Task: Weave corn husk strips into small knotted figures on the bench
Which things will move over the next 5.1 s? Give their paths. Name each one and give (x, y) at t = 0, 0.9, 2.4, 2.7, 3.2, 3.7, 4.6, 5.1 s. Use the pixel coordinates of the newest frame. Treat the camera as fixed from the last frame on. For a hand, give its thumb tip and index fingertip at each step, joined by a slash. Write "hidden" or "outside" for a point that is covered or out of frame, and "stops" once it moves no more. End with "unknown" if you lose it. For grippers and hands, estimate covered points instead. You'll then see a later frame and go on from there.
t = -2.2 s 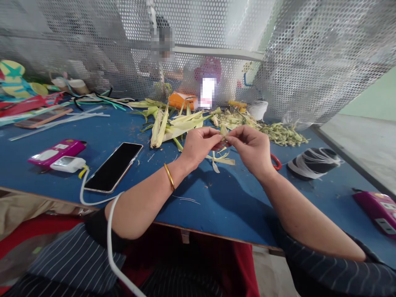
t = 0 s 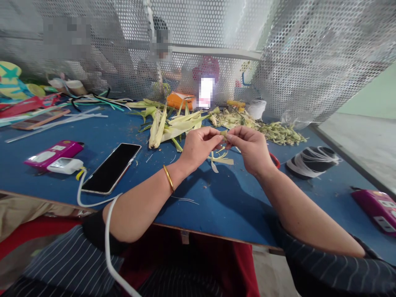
knotted corn husk figure: (223, 142) (220, 143) (219, 150) (217, 149) (219, 149) (218, 150) (218, 152) (218, 155)
left hand: (224, 137)/(223, 139) (221, 136)/(221, 137) (221, 140)/(220, 145) (219, 140)/(217, 146) (221, 140)/(217, 150) stops
right hand: (225, 135)/(229, 138) (225, 137)/(226, 140) (221, 137)/(223, 146) (219, 140)/(219, 148) (218, 143)/(220, 149) (219, 144)/(221, 147) (220, 141)/(220, 144) (220, 144)/(224, 148)

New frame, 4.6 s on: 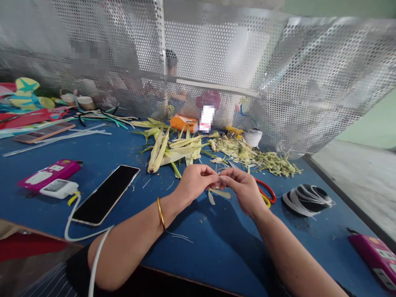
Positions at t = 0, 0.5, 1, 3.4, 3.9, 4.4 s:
knotted corn husk figure: (217, 186) (217, 188) (212, 190) (224, 182) (224, 183) hidden
left hand: (220, 177)/(218, 180) (220, 177)/(219, 181) (204, 169)/(204, 173) (225, 177)/(227, 183) (227, 179)/(229, 187) unknown
right hand: (220, 176)/(220, 178) (220, 179)/(223, 182) (220, 196)/(218, 198) unknown

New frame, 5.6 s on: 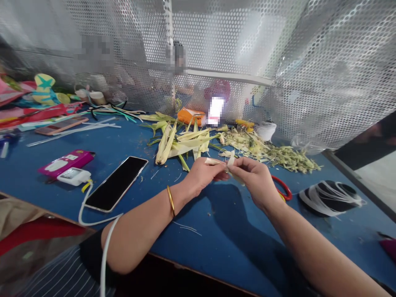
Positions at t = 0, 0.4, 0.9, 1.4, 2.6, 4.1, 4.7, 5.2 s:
red and yellow scissors: (280, 188) (280, 188) (280, 188) (280, 188) (280, 188) (280, 188) (261, 177) (246, 181)
right hand: (228, 165)/(232, 171) (231, 162)/(234, 165) (231, 162)/(240, 156) (231, 164)/(233, 157) (232, 164)/(234, 171) (229, 164)/(230, 172) (278, 190)/(276, 184) (312, 176)/(342, 184)

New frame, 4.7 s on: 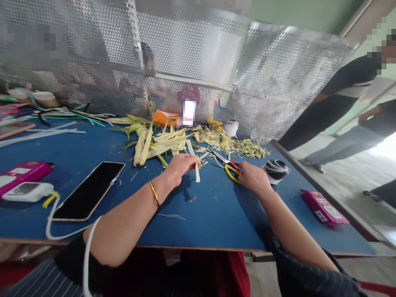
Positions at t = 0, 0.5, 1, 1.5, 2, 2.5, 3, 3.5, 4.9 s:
red and yellow scissors: (230, 167) (218, 171) (218, 171) (218, 171) (218, 171) (218, 171) (220, 169) (270, 200) (219, 166)
black spool of white wire: (276, 171) (270, 174) (266, 170) stops
length of thin white wire: hidden (243, 175) (243, 175) (243, 180) (243, 187) (213, 205) (221, 200) stops
right hand: (243, 175)/(241, 170) (261, 159)/(278, 163) (263, 167)/(264, 155) (239, 173)/(239, 175) (233, 198)/(232, 201) (210, 181)/(211, 183) (219, 172)/(220, 171) (266, 193)/(258, 192) (222, 166)/(225, 159)

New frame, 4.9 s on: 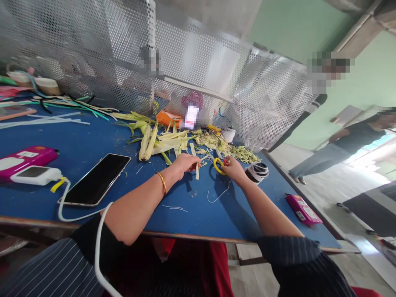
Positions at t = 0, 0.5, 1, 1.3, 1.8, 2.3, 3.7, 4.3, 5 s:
knotted corn husk figure: (197, 163) (202, 165) (201, 165) (202, 166) (200, 164) (201, 164) (206, 167) (209, 167) (214, 169)
red and yellow scissors: (220, 164) (224, 154) stops
black spool of white wire: (257, 172) (256, 171) (261, 164) stops
length of thin white wire: (219, 196) (219, 196) (219, 196) (213, 199) (207, 160) (208, 167) (209, 165) hidden hidden
left hand: (201, 162)/(200, 164) (206, 165)/(205, 167) (206, 164)/(205, 167) (207, 163)/(206, 166) (204, 162)/(206, 163) (206, 162)/(204, 164) (211, 166)/(208, 167) (214, 173)/(209, 171) (215, 173)/(215, 175)
right hand: (220, 167)/(223, 161) (250, 164)/(259, 161) (231, 178)/(229, 174) (215, 192)/(218, 197) (206, 159)/(211, 164) (210, 169)/(212, 174) (215, 164)/(209, 167) (214, 164)/(215, 169) (214, 172)/(214, 173)

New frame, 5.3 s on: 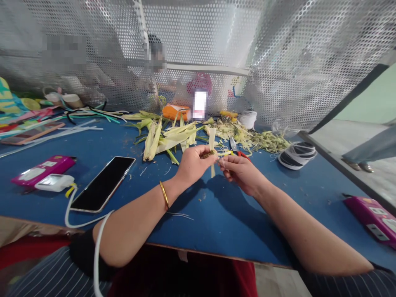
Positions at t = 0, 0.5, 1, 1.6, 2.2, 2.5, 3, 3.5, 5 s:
knotted corn husk figure: (213, 153) (216, 159) (223, 167) (212, 153) (211, 155) (219, 164) (220, 160) (209, 154) (209, 153)
left hand: (217, 157)/(216, 158) (219, 165)/(218, 166) (225, 174)/(226, 169) (214, 156)/(215, 157) (215, 159)/(215, 160) (224, 172)/(218, 168) (225, 166)/(224, 166) (213, 157)/(212, 162) (214, 155)/(214, 156)
right hand: (218, 163)/(222, 167) (226, 158)/(225, 164) (224, 160)/(228, 163) (215, 163)/(220, 170) (222, 162)/(218, 169) (229, 156)/(228, 161) (218, 166)/(222, 171) (218, 166)/(216, 174) (216, 161)/(219, 167)

